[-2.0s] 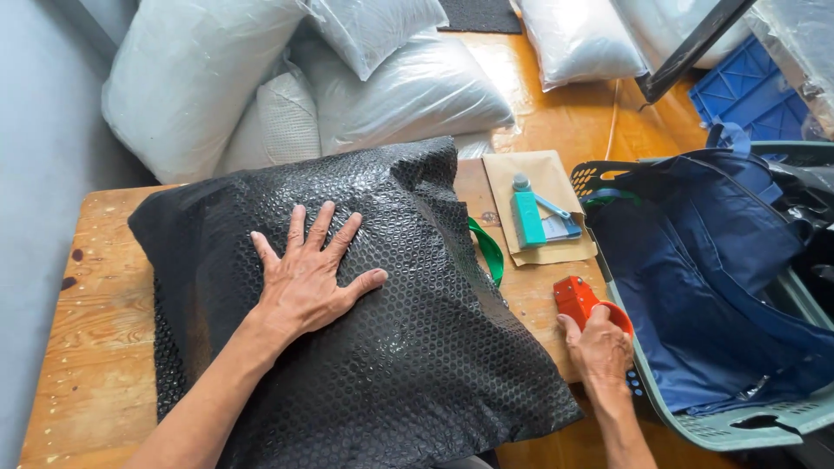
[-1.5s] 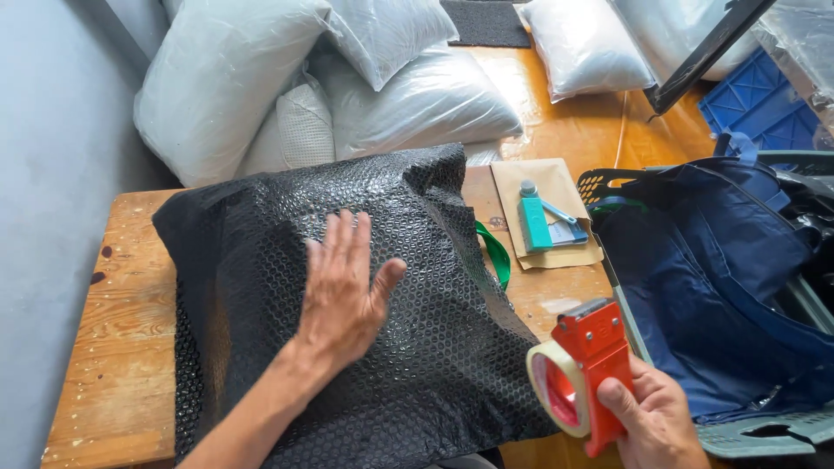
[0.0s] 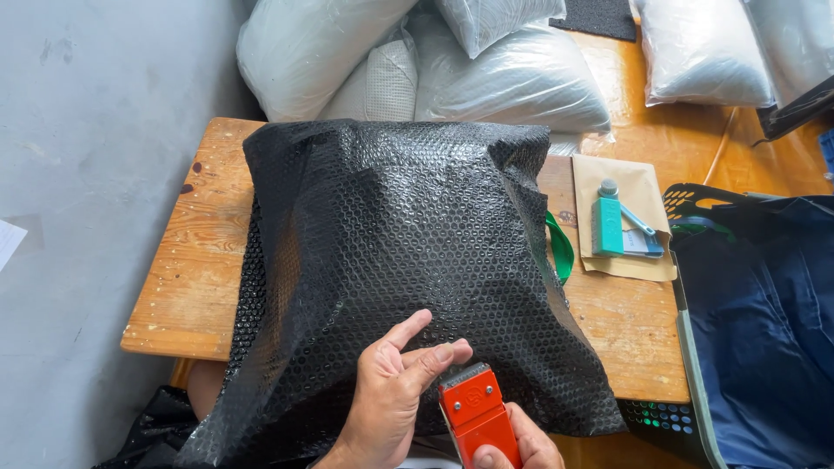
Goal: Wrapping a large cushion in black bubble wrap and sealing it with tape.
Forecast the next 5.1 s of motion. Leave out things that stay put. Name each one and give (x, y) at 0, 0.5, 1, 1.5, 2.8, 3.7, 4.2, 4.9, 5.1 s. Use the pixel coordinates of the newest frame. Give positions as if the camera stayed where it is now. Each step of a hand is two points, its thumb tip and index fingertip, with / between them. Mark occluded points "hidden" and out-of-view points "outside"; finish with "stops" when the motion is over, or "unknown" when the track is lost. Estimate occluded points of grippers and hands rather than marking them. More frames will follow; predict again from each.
orange tape dispenser: (478, 419) (474, 426) (470, 436) (472, 432) (473, 431) hidden hidden (680, 405) (665, 343)
piece of clear tape: hidden hidden (455, 379) (453, 367) (446, 351) (467, 367) (484, 368) (511, 369) (492, 324)
left hand: (447, 355)/(418, 315) (445, 362)/(423, 327) (442, 367)/(420, 329) (449, 363)/(422, 322) (398, 354)/(417, 309) (470, 418)/(432, 338) (542, 420)/(538, 418) (499, 427)/(504, 365) (495, 420)/(460, 306)
right hand: (483, 448)/(474, 417) (475, 459)/(471, 432) (484, 459)/(474, 426) (474, 459)/(470, 447) (481, 455)/(469, 431) unknown

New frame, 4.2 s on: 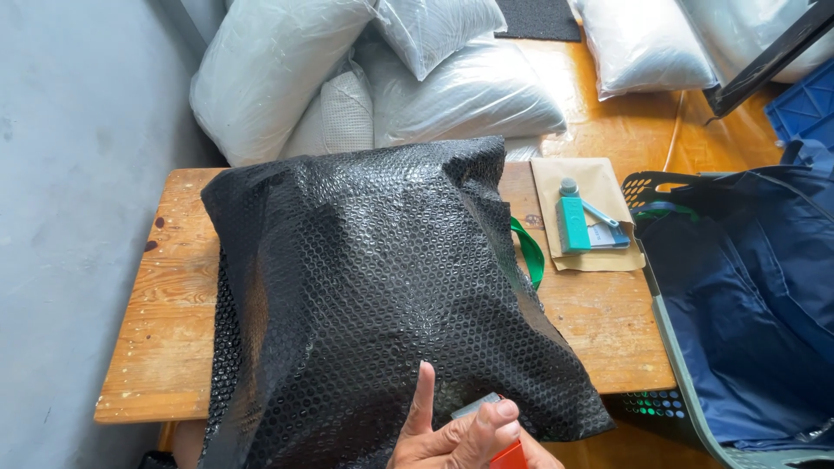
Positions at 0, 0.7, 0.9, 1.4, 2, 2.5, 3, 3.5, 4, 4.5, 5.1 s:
cushion in black bubble wrap: (378, 306) (378, 306) (378, 306) (378, 306) (378, 306) (378, 306) (385, 288) (378, 278) (377, 273) stops
orange tape dispenser: hidden (653, 376) (635, 317) (613, 312) (626, 327) stops
piece of clear tape: (445, 375) (468, 373) (438, 332) (443, 373) (472, 355) (483, 352) (628, 289) (495, 193) (463, 190) (455, 188) (452, 188)
left hand: (505, 418)/(504, 416) (462, 433)/(460, 370) (446, 428)/(409, 318) (330, 357)/(407, 301) (359, 381)/(433, 302) (464, 434)/(446, 310) (459, 262)/(456, 225) (453, 204)/(447, 194) (440, 204)/(436, 173) (439, 192)/(439, 188) (447, 182)/(442, 179)

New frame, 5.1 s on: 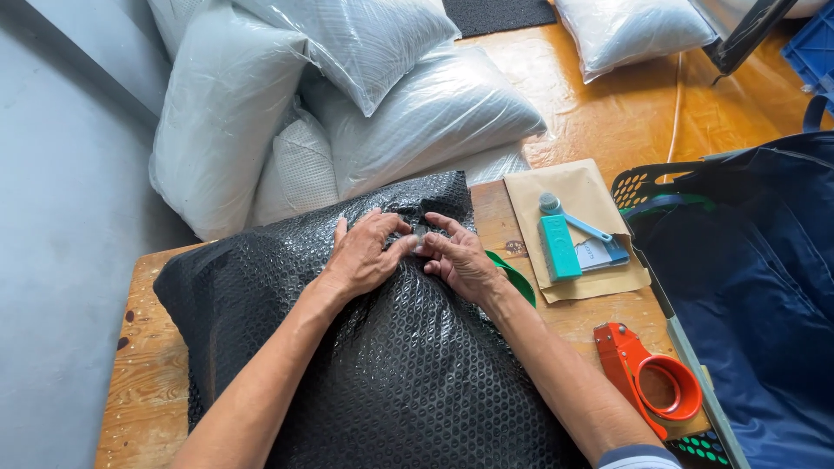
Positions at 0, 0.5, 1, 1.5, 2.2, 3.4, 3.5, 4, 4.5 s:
piece of clear tape: (420, 242) (412, 249) (407, 250) (407, 252) (403, 258) (400, 265) (401, 268) hidden hidden
left hand: (409, 241)/(406, 235) (396, 250)/(397, 242) (397, 251)/(396, 242) (397, 251)/(396, 242) (393, 258)/(402, 263) (392, 254)/(398, 240) stops
right hand: (428, 235)/(428, 216) (421, 244)/(419, 217) (414, 248)/(419, 221) (410, 251)/(421, 224) (405, 253)/(435, 233) (397, 282)/(402, 259) (399, 287)/(407, 269) (395, 275)/(411, 247) (395, 285)/(410, 247)

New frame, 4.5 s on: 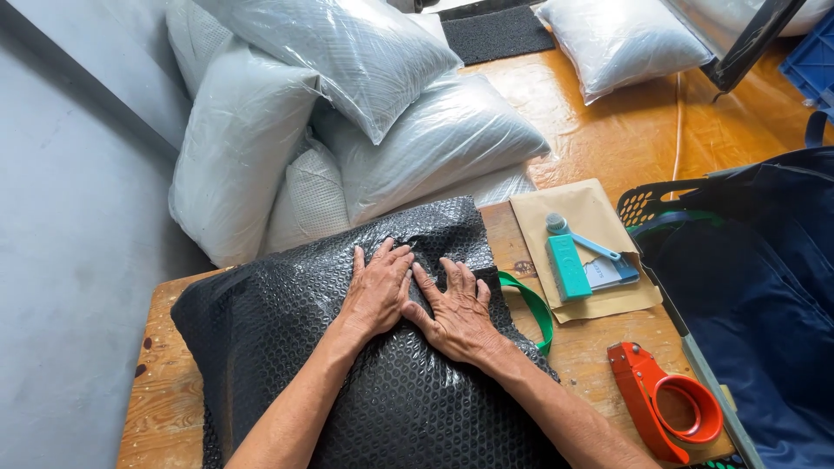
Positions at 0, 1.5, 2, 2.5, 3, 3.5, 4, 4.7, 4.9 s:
cushion in black bubble wrap: (383, 352) (381, 355) (373, 362) (360, 391) (355, 395) (335, 396) (346, 390) (321, 420) (332, 406)
left hand: (406, 275)/(410, 258) (406, 275)/(410, 257) (395, 250)/(406, 237) (257, 337)/(261, 318) (222, 351)/(233, 355) (215, 395)/(226, 367) (234, 371)/(224, 367) (291, 384)/(267, 341) (304, 389)/(267, 344)
right hand: (405, 306)/(419, 268) (402, 313)/(435, 279) (375, 347)/(404, 282) (336, 372)/(341, 309) (307, 392)/(318, 327) (292, 396)/(302, 326) (282, 395)/(296, 327) (330, 388)/(326, 326) (509, 357)/(531, 331)

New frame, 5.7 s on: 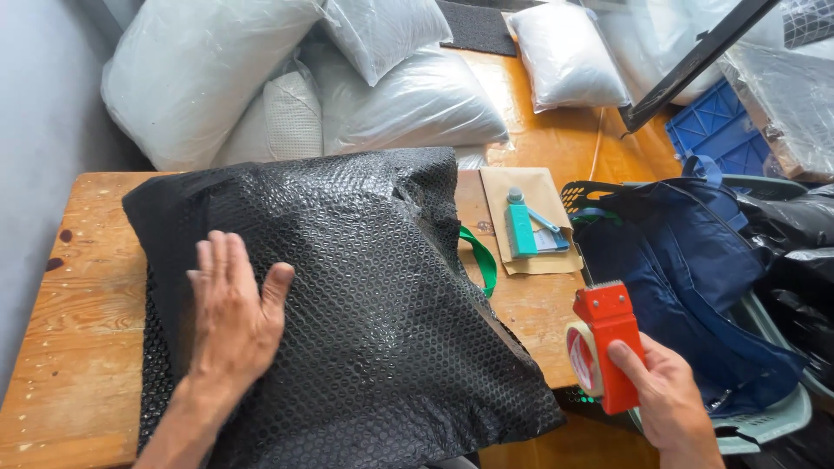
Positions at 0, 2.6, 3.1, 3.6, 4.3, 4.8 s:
orange tape dispenser: (603, 347) hidden hidden (412, 447) (406, 441) (405, 436)
left hand: (284, 271)/(242, 238) (352, 402)/(336, 357) (296, 398)/(322, 348) (334, 427)/(323, 353) (376, 448)/(315, 347) (375, 437)/(330, 361)

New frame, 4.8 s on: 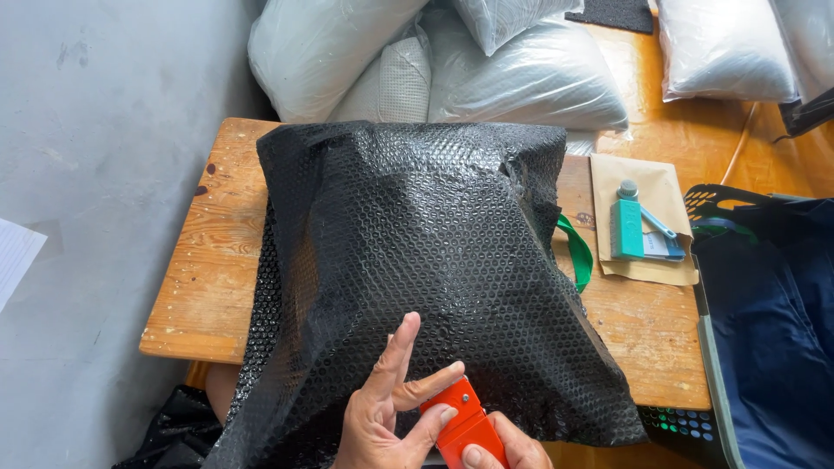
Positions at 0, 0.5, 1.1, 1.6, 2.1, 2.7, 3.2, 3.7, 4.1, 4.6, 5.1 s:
cushion in black bubble wrap: (417, 287) (417, 287) (440, 280) (443, 276) (423, 296) (418, 303) (418, 303) (418, 303) (418, 303) (418, 303) (422, 286)
orange tape dispenser: (467, 423) (477, 417) (762, 385) (678, 323) (684, 355) stops
piece of clear tape: (440, 379) hidden hidden hidden hidden (416, 347) (438, 361) (441, 368) (440, 371) (476, 393) (444, 223)
left hand: (443, 417)/(412, 333) (474, 430)/(433, 368) (468, 425)/(433, 340) (443, 399)/(410, 310) (414, 401)/(383, 300) (282, 437)/(382, 314) (368, 457)/(402, 335) (384, 452)/(411, 336) outside/(404, 334) (387, 373)/(348, 285) (304, 209)/(297, 229)
right hand: (472, 451)/(464, 435) (502, 449)/(488, 418) (745, 388)/(747, 377) (672, 341)/(695, 346) (550, 420)/(564, 365) (512, 369)/(511, 345) (460, 359)/(462, 331) (466, 359)/(473, 336) (460, 379)/(481, 350) (506, 415)/(543, 381) (465, 210)/(486, 185)

